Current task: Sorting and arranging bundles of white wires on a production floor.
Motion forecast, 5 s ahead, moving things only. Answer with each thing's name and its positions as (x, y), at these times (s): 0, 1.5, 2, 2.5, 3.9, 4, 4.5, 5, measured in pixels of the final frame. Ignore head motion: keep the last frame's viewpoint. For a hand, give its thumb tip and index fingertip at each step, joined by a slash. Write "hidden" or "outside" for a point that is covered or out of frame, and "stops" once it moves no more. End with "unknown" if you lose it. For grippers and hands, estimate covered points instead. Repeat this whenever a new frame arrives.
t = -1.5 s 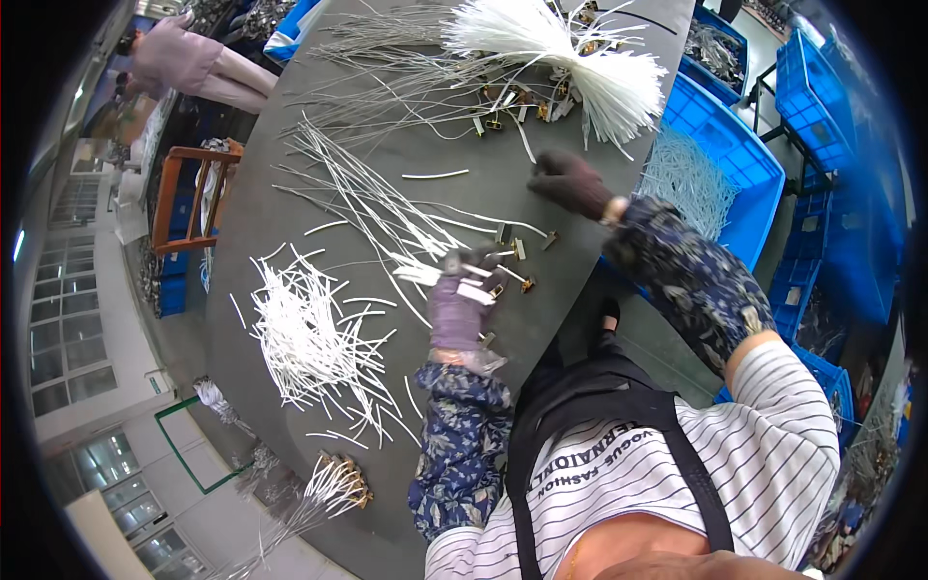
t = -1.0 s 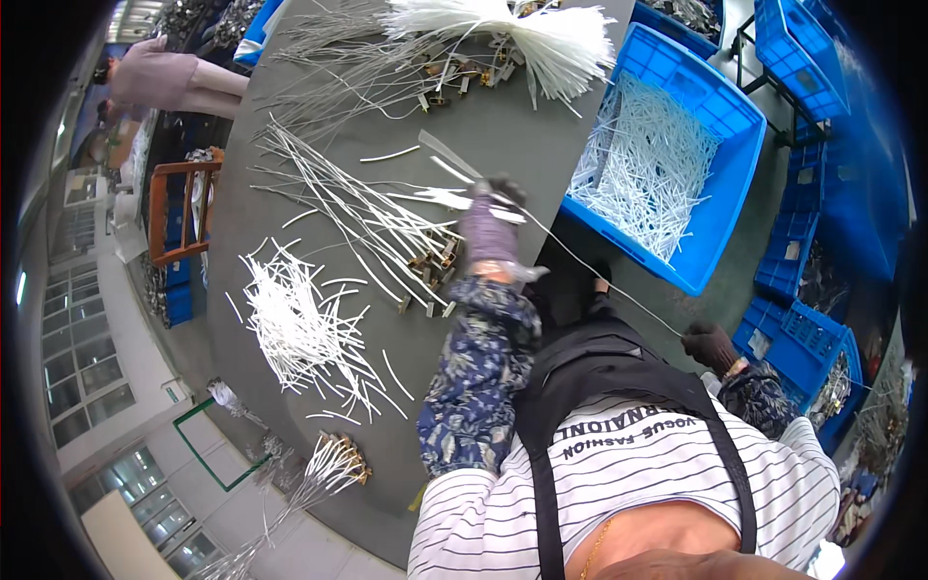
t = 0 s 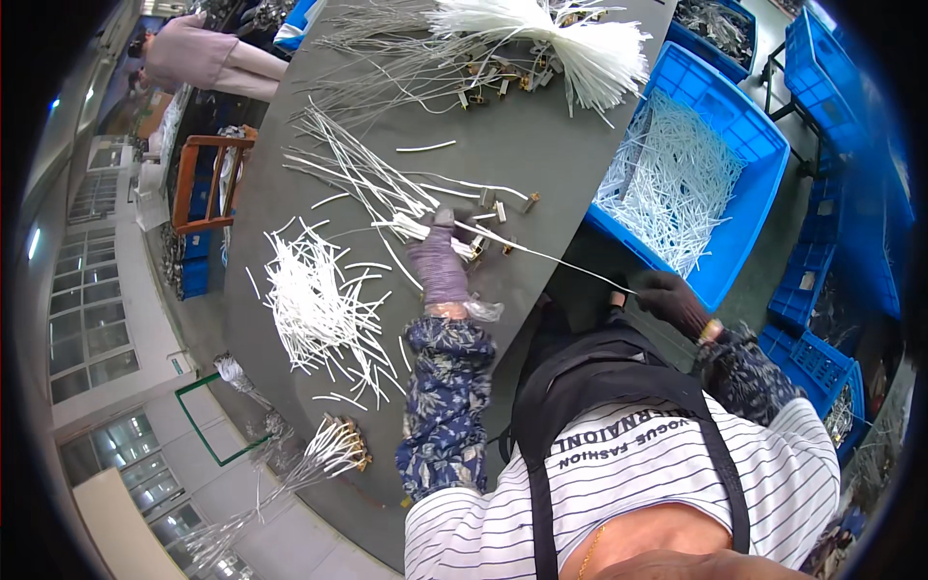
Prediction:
bundle of sleeved wires with brass ends: (384, 188) (384, 188) (384, 188) (384, 188) (384, 188) (384, 188) (304, 226) (336, 212)
small handful of white sleeves: (428, 235) (551, 187) (534, 207) (403, 176) (401, 209) (401, 213) (433, 225) (460, 218)
single wire with metal end: hidden (533, 127) (557, 220) (572, 268) hidden hidden hidden hidden
left hand: (463, 213)/(474, 217) (576, 195)/(582, 204) (535, 192)/(550, 198) (416, 157)/(429, 155) (419, 200)/(432, 214) (422, 203)/(436, 217) (441, 230)/(449, 241) (466, 230)/(466, 224)
right hand: (640, 297)/(641, 300) (589, 219)/(577, 222) (666, 352)/(666, 351) (695, 365)/(696, 371) (478, 257)/(486, 248) (475, 265)/(485, 263) (451, 279)/(472, 256) (423, 210)/(437, 182)

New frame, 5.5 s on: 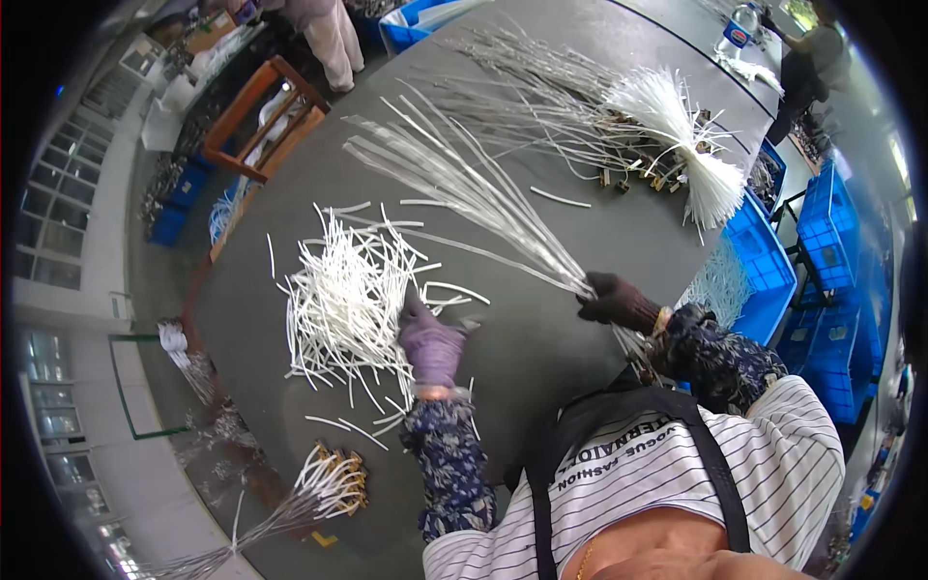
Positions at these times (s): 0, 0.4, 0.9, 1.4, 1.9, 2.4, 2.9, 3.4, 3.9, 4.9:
bundle of sleeved wires with brass ends: (536, 244) (448, 208) (455, 98) (444, 145) (535, 80) (642, 144) (594, 127) (581, 154) (634, 138) (631, 138)
single white tie strip: hidden hidden hidden hidden hidden hidden hidden hidden (767, 151) (599, 226)
left hand: (475, 316)/(429, 291) (456, 186)/(449, 157) (662, 105)/(618, 47) (631, 113)/(594, 72) (627, 158)/(622, 162) (701, 177)/(684, 164) (672, 157)/(650, 161) (665, 190)/(645, 183) (685, 180)/(659, 150) (654, 175)/(659, 186)
right hand: (581, 312)/(578, 298) (581, 292)/(550, 226) (499, 211)/(477, 203) (779, 203)/(703, 112) (822, 196)/(722, 114) (835, 220)/(787, 155) (778, 178)/(744, 127) (660, 111)/(653, 107) (749, 178)/(738, 185) (695, 162)/(694, 160)

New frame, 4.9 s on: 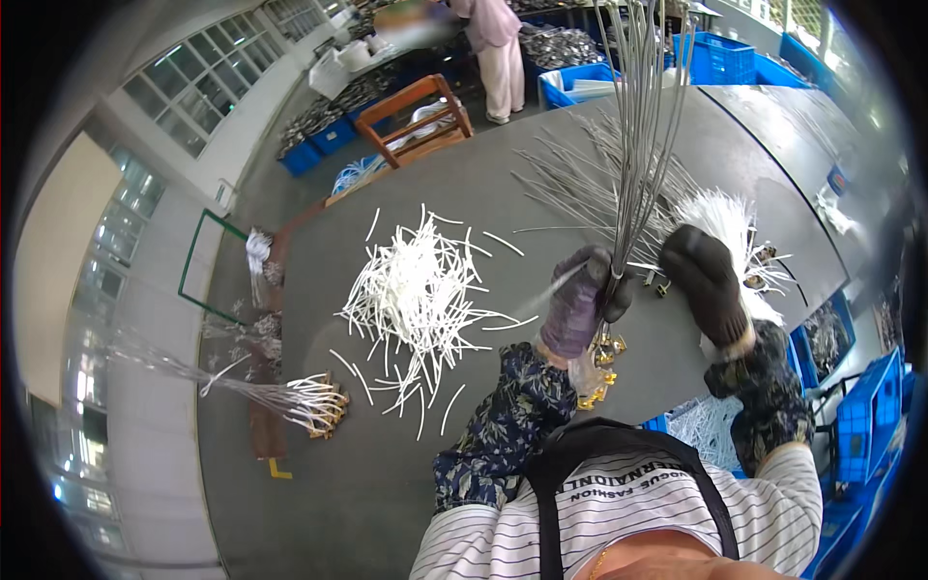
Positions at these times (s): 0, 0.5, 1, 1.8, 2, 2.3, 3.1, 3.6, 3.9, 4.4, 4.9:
bundle of sleeved wires with brass ends: (626, 232) (666, 226) (663, 211) (651, 230) (639, 226) (641, 214) (659, 213) (661, 241) (561, 280) (224, 321) (258, 321)
single white tie strip: (558, 283) (602, 302) (640, 265) (644, 274) (628, 271) (611, 233) (619, 279) (397, 290) (297, 296) (206, 303) (219, 313)
left hand: (609, 257)/(630, 275) (638, 281)/(622, 254) (648, 312)/(639, 295) (608, 234)/(598, 231) (597, 235)/(591, 230) (629, 285)/(617, 268) (627, 246)/(627, 236) (622, 225)/(622, 221) (551, 284)/(547, 273) (191, 305)/(200, 303) (308, 325)/(288, 334)
right hand: (666, 262)/(667, 261) (641, 288)/(636, 263) (658, 272)/(652, 265) (661, 295)/(669, 282) (642, 280)/(649, 264) (638, 269)/(643, 246) (657, 256)/(645, 234) (671, 283)/(668, 271) (576, 358)/(576, 328) (569, 398)/(571, 394) (570, 409)/(578, 415)

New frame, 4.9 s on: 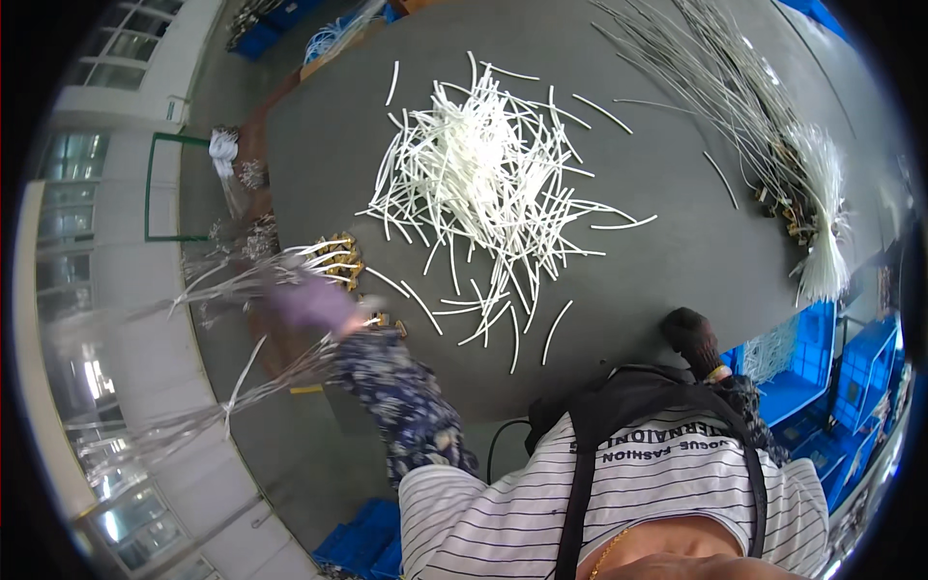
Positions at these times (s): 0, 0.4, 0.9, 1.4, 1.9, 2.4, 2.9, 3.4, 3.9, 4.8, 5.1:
thick handful of white sleeves: hidden hidden (498, 149) (466, 208) (548, 221) (522, 205) (582, 257) (556, 308) (605, 250) (577, 206) (667, 234)
single wire with metal end: hidden hidden hidden hidden hidden hidden hidden hidden hidden (733, 145) (764, 189)
left hand: (309, 257)/(281, 274) (537, 192)/(505, 140) (495, 183)/(474, 169) (478, 198)/(461, 173) (559, 203)/(546, 190) (507, 174)/(501, 170) (596, 291)/(596, 272) (580, 319)/(582, 315) (623, 264)/(619, 259) (591, 232)/(587, 233) (691, 240)/(687, 245)
right hand: (667, 323)/(671, 327) (661, 322)/(660, 323) (663, 316)/(660, 318) (658, 312)/(655, 312) (552, 254)/(558, 234) (582, 243)/(585, 224) (588, 198)/(567, 181) (544, 192)/(552, 150) (685, 231)/(683, 223) (732, 248)/(734, 245) (748, 293)/(741, 300)

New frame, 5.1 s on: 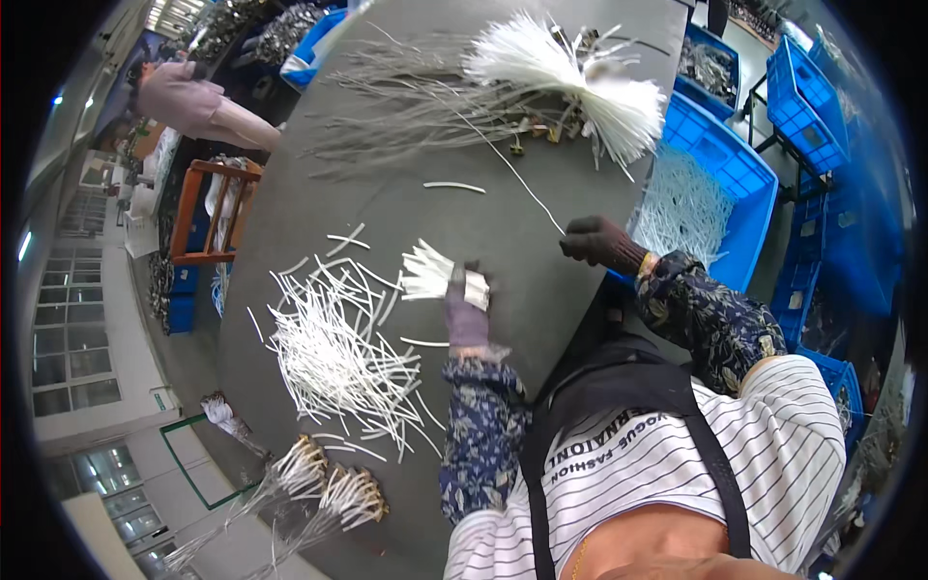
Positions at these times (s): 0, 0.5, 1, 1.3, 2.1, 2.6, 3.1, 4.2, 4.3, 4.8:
large sheaf of white tie strips: (580, 84) (580, 84) (580, 84) (580, 84) (580, 84) (580, 84) (580, 84) (580, 84) (600, 90) (579, 13)
thick handful of white sleeves: (439, 278) (472, 247) (494, 207) (413, 201) (437, 202) (368, 212) (357, 226) (492, 258) (478, 262) (457, 200)
single wire with metal end: (493, 148) (569, 154) (633, 247) (639, 228) (615, 225) (604, 228) (589, 229) (438, 215) (405, 206) (405, 206)
left hand: (459, 264)/(473, 263) (491, 240)/(502, 240) (519, 194)/(525, 192) (423, 174)/(431, 170) (470, 182)/(482, 182) (382, 190)/(387, 186) (372, 201)/(374, 196) (512, 265)/(505, 276) (497, 273)/(492, 285) (479, 196)/(478, 200)
right hand: (565, 239)/(572, 247) (614, 255)/(614, 261) (718, 329)/(719, 338) (720, 312)/(722, 321) (698, 297)/(702, 305) (710, 301)/(714, 308) (707, 297)/(710, 305) (572, 195)/(569, 153) (584, 107)/(591, 76) (579, 18)/(576, 11)

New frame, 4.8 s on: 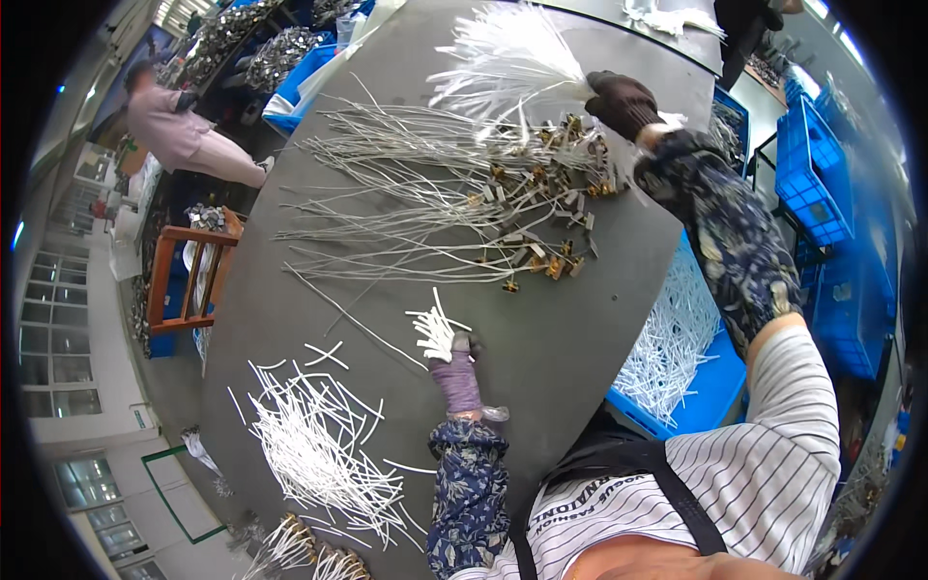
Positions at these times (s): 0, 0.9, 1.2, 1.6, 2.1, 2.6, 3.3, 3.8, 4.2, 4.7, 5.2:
large sheaf of white tie strips: (594, 87) (598, 115) (595, 133) stops
thick handful of white sleeves: (438, 333) (387, 317) (484, 394) (438, 411) (524, 401) (377, 419) (355, 450) (453, 433) (464, 420) (431, 439) (423, 391)
single wire with metal end: hidden hidden hidden (547, 324) (603, 440) (624, 497) (590, 515) (550, 483) (428, 444) (397, 434) (397, 434)
single wire with metal end: hidden hidden hidden hidden hidden hidden hidden hidden hidden (427, 351) (576, 408)
left hand: (462, 331)/(461, 332) (408, 320)/(393, 325) (477, 388)/(482, 376) (471, 419)/(473, 420) (539, 400)/(546, 394) (401, 398)/(411, 387) (369, 434)/(376, 420) (509, 432)/(496, 417) (489, 427)/(491, 426) (462, 430)/(463, 424) (452, 378)/(465, 372)
right hand: (596, 101)/(593, 89) (590, 135)/(582, 101) (568, 307)/(570, 294) (591, 362)/(588, 354) (673, 458)/(675, 458) (701, 453)/(701, 454) (693, 452)/(696, 455) (670, 451)/(671, 453) (531, 463)/(525, 426) (504, 371)/(505, 362) (695, 449)/(698, 456)

